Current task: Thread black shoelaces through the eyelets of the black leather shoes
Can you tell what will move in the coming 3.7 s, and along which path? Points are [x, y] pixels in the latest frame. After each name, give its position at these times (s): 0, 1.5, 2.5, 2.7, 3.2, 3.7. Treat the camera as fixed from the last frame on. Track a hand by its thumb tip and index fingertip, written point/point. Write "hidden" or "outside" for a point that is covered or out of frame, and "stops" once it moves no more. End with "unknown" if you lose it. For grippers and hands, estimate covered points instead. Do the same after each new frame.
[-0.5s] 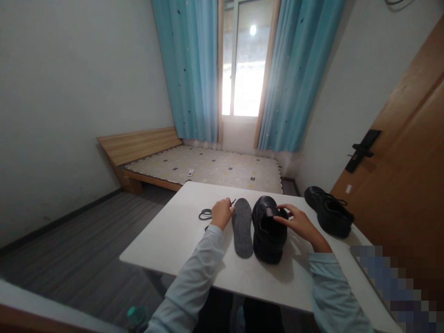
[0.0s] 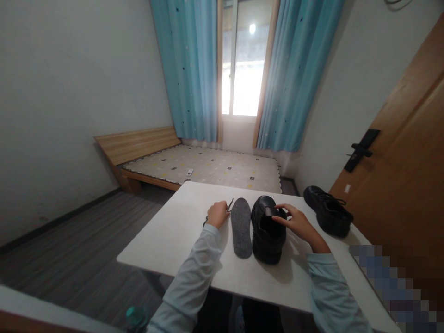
gray insole: [241, 228] [246, 219] [267, 227] [267, 232] [269, 241] [272, 260]
black shoelace: [210, 216] [237, 226] stops
black leather shoe: [267, 230] [269, 231] [282, 234] [282, 234] [281, 235] [255, 240]
left hand: [228, 213]/[226, 209] [242, 199]/[241, 203] [258, 198]/[255, 200] [258, 195]/[257, 185] [256, 194]/[265, 188] [262, 207]/[271, 211]
right hand: [273, 216]/[274, 209] [272, 216]/[274, 209] [278, 211]/[280, 218] [276, 213]/[282, 221] [274, 219]/[278, 225] [274, 221]/[271, 209]

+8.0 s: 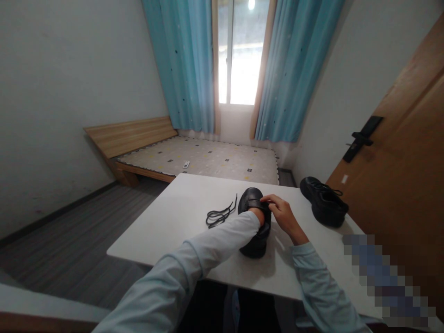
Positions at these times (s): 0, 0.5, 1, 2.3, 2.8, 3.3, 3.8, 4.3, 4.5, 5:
black shoelace: [220, 216] [220, 216] [220, 216] [220, 216] [220, 216] [220, 216] [220, 216] [233, 209] stops
black leather shoe: [255, 227] [256, 226] [261, 226] [261, 220] stops

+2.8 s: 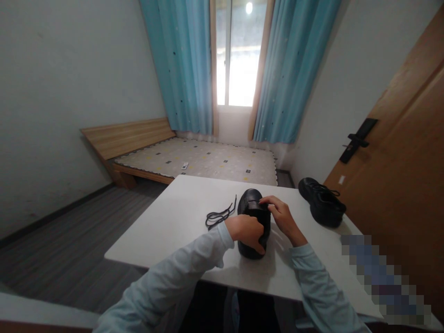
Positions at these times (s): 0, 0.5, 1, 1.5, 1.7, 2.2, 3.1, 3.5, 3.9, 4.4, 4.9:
black shoelace: [219, 216] [219, 216] [219, 216] [227, 214] [226, 214] [226, 213] [210, 216] stops
left hand: [266, 255]/[254, 239] [266, 252]/[255, 239] [249, 189]/[249, 194] [237, 190]/[239, 192] [235, 194]/[235, 195] [237, 196]/[232, 196] [237, 193]/[238, 191] [238, 194]/[241, 193] [239, 196]/[242, 194] stops
right hand: [269, 206]/[260, 205] [269, 206]/[260, 205] [262, 210]/[258, 206] [263, 212]/[258, 207] [263, 213]/[258, 207] [260, 211]/[257, 206] [257, 210]/[257, 208] [257, 209]/[260, 210] [255, 208]/[258, 210] [254, 207]/[258, 209] [246, 203]/[248, 203]

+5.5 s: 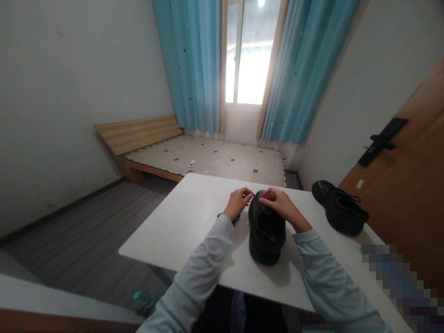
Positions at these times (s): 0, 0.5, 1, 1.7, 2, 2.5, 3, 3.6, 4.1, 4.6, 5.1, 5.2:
black shoelace: [223, 216] [235, 220] [234, 220] [235, 219] [236, 219] [237, 218] [224, 216] [227, 216] [232, 212] stops
left hand: [253, 195]/[254, 196] [254, 200]/[255, 200] [255, 201]/[256, 201] [257, 200]/[256, 201] [257, 201]/[257, 200] [254, 193]/[256, 196] [264, 198]/[265, 200] [265, 195]/[267, 200] [268, 191]/[270, 197] [280, 201]/[280, 201] stops
right hand: [259, 200]/[262, 198] [262, 204]/[262, 198] [268, 199]/[263, 198] [263, 204]/[259, 202] [263, 202]/[259, 201] [265, 200]/[263, 203] [269, 195]/[267, 198] [276, 199]/[276, 195] [284, 203]/[285, 198] stops

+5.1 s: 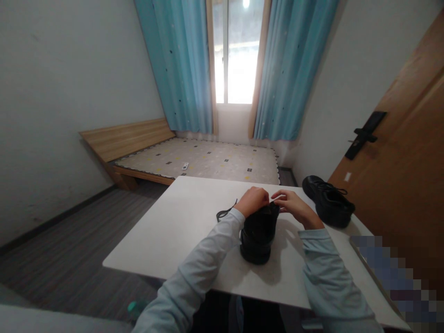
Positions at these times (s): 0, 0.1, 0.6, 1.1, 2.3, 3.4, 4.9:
black shoelace: [224, 214] [224, 214] [225, 213] [226, 213] [231, 216] [239, 207] [239, 210]
left hand: [267, 202]/[268, 203] [267, 201]/[268, 203] [268, 201]/[269, 203] [268, 201]/[268, 203] [238, 200]/[234, 200] [249, 185]/[250, 185] [255, 190]/[253, 191]
right hand: [274, 204]/[273, 199] [275, 204]/[273, 199] [273, 203]/[272, 199] [270, 203]/[272, 207] [269, 205]/[275, 211] [293, 177]/[290, 180] [257, 206]/[255, 194]

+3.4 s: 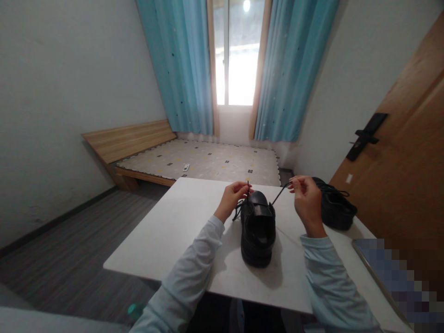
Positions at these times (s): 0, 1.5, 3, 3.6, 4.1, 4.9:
black shoelace: [239, 209] [240, 213] [249, 164] [255, 151] [276, 139] [229, 189]
left hand: [250, 187]/[251, 188] [256, 193]/[254, 193] [241, 118]/[238, 124] [251, 91]/[248, 97] [293, 72]/[292, 79] [236, 150]/[235, 151]
right hand: [293, 179]/[290, 182] [258, 209]/[256, 196] [255, 212]/[259, 193] [255, 212]/[260, 192] [254, 213]/[262, 189] [254, 212]/[261, 188]

